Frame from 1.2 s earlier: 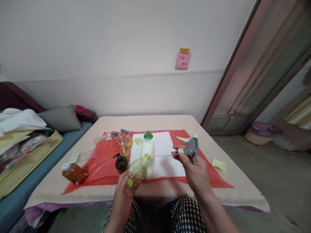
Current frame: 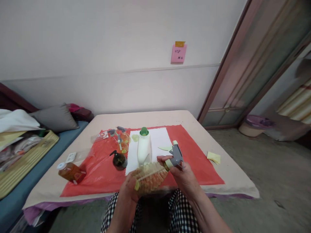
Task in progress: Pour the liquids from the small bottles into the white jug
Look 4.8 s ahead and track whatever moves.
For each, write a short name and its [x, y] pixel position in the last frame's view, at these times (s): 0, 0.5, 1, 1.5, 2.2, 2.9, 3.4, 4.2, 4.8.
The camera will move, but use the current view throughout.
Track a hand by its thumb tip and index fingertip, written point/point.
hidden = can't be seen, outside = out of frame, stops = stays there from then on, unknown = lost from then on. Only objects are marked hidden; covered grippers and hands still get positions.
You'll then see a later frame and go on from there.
clear yellow-green ribbed spray bottle: [150, 177] [154, 178] [158, 187] [158, 188] [159, 186] [161, 188] [161, 190] [168, 179] [167, 159]
gray trigger spray head: [176, 155] [179, 156] [182, 161] [181, 164] [184, 164] [186, 167] [184, 169] [191, 166] [181, 153]
left hand: [136, 174]/[142, 168] [152, 194]/[137, 173] [148, 193]/[151, 179] [144, 195]/[145, 179] [148, 195]/[143, 179] [155, 207]/[145, 180] [150, 190]/[151, 186] [145, 190]/[141, 180] [131, 187]/[131, 181]
right hand: [169, 166]/[163, 159] [174, 160]/[169, 158] [176, 167]/[172, 165] [175, 171]/[170, 169] [178, 171]/[172, 168] [180, 173]/[175, 171] [179, 176]/[173, 172] [184, 170]/[180, 169] [172, 157]/[174, 154]

